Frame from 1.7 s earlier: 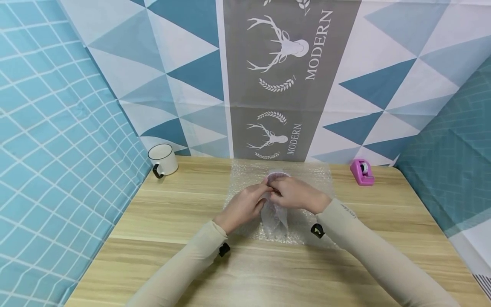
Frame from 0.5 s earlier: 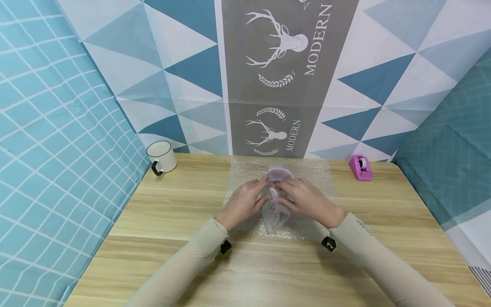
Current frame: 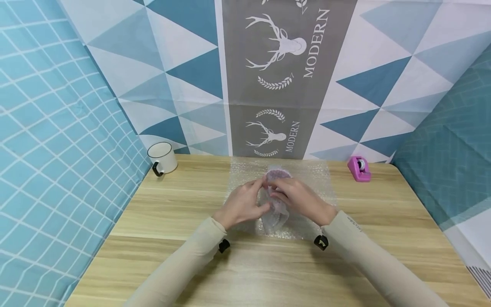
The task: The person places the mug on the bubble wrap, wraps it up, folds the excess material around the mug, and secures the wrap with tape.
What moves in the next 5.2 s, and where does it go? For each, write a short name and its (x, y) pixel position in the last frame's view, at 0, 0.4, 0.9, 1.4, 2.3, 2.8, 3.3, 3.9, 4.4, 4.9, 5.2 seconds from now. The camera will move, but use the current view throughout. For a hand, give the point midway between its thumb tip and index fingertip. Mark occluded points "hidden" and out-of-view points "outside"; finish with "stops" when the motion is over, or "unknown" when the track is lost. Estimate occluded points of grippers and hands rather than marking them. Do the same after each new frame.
left hand: (266, 192) (273, 192) (268, 203) (265, 198) (262, 188) (265, 186) (265, 188) (263, 186) (267, 189) (268, 193) (265, 193)
right hand: (265, 191) (267, 193) (268, 191) (264, 189) (266, 202) (267, 204) (274, 202) (281, 198) (308, 185) (339, 177) (358, 175)

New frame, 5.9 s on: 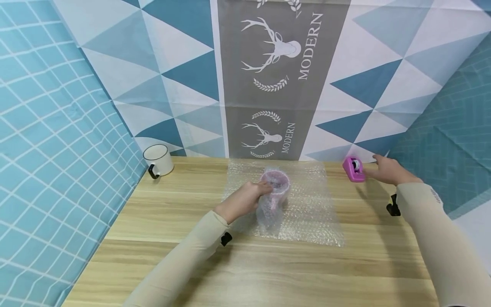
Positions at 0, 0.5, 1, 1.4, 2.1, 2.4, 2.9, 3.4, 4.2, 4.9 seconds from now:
right hand: (367, 164) (363, 172) (360, 175) (361, 178) (358, 174) (358, 172) (358, 170) (359, 170) stops

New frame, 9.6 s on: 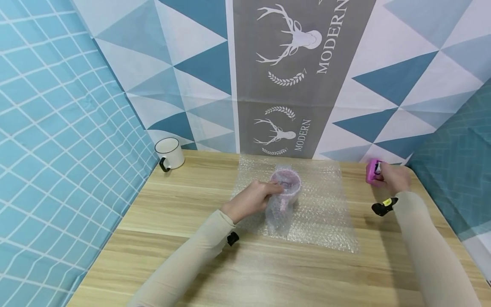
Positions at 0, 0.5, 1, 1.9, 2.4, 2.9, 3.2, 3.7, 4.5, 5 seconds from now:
pink tape dispenser: (375, 171) (378, 170) (379, 171) (380, 173) (379, 172) (382, 174) (372, 176) (369, 179) (363, 175) (362, 174)
right hand: (382, 172) (380, 173) (378, 178) (378, 196) (378, 180) (387, 181) (386, 181) (385, 184) (373, 183) (367, 184)

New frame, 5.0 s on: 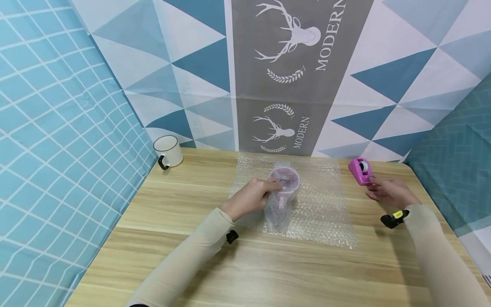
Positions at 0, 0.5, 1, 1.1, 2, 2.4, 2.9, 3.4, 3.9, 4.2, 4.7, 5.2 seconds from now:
strip of clear tape: hidden hidden (363, 183) (358, 181) (289, 190) (285, 191) (282, 190) (280, 192) (282, 193) (280, 194) stops
left hand: (272, 191) (273, 192) (280, 194) (280, 194) (278, 195) (276, 194) (274, 194) (276, 198) (279, 202) (272, 205) (266, 202) (266, 197)
right hand: (366, 182) (369, 186) (361, 187) (354, 185) (290, 197) (281, 198) (278, 186) (275, 187) (275, 192) (275, 192) (283, 197) (281, 196)

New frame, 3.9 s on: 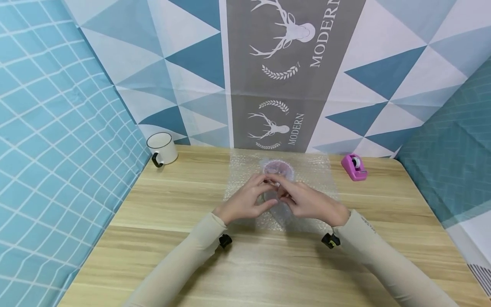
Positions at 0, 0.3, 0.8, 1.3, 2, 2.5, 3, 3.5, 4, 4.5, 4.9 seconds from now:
bubble wrap sheet: (279, 196) (278, 196) (280, 196) (279, 196) (279, 195) (279, 195) (278, 194) (278, 193) (276, 186) (269, 184) (268, 187)
left hand: (274, 198) (268, 201) (262, 198) (262, 193) (263, 188) (260, 175) (262, 173) (262, 192) (271, 196) (253, 186) (248, 184)
right hand: (271, 188) (271, 188) (278, 193) (276, 192) (276, 184) (273, 187) (274, 182) (289, 197) (276, 198) (270, 199) (284, 201)

